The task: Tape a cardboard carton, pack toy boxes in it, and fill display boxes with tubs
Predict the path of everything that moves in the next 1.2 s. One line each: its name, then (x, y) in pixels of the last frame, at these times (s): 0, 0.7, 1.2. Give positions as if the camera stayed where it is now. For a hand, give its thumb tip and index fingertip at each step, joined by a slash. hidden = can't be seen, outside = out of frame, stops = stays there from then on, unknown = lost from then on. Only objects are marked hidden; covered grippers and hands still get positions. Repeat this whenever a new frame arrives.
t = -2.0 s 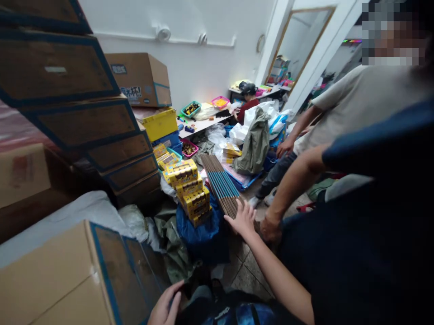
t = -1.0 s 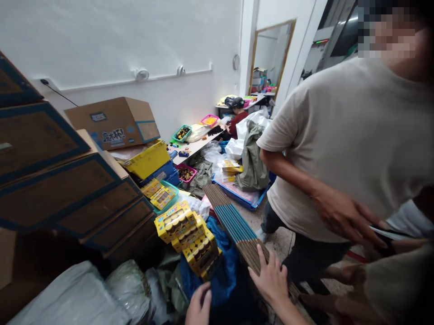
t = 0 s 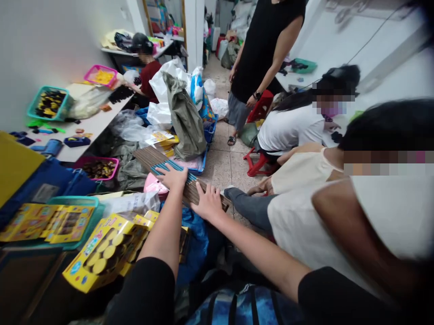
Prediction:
bundle of flattened cartons: (178, 178) (183, 180) (186, 181)
left hand: (185, 167)/(165, 165) (185, 162)/(164, 163) (180, 176)/(162, 179)

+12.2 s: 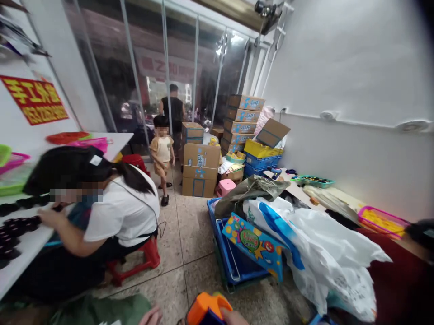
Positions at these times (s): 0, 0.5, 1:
orange and blue tape dispenser: hidden (220, 195) (216, 158)

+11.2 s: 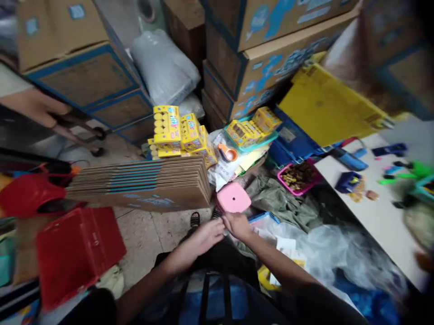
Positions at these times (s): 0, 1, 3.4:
single flattened cardboard carton: hidden (143, 240) (103, 251)
right hand: (224, 216)/(223, 216) (154, 230)/(158, 216) (93, 255)/(110, 241)

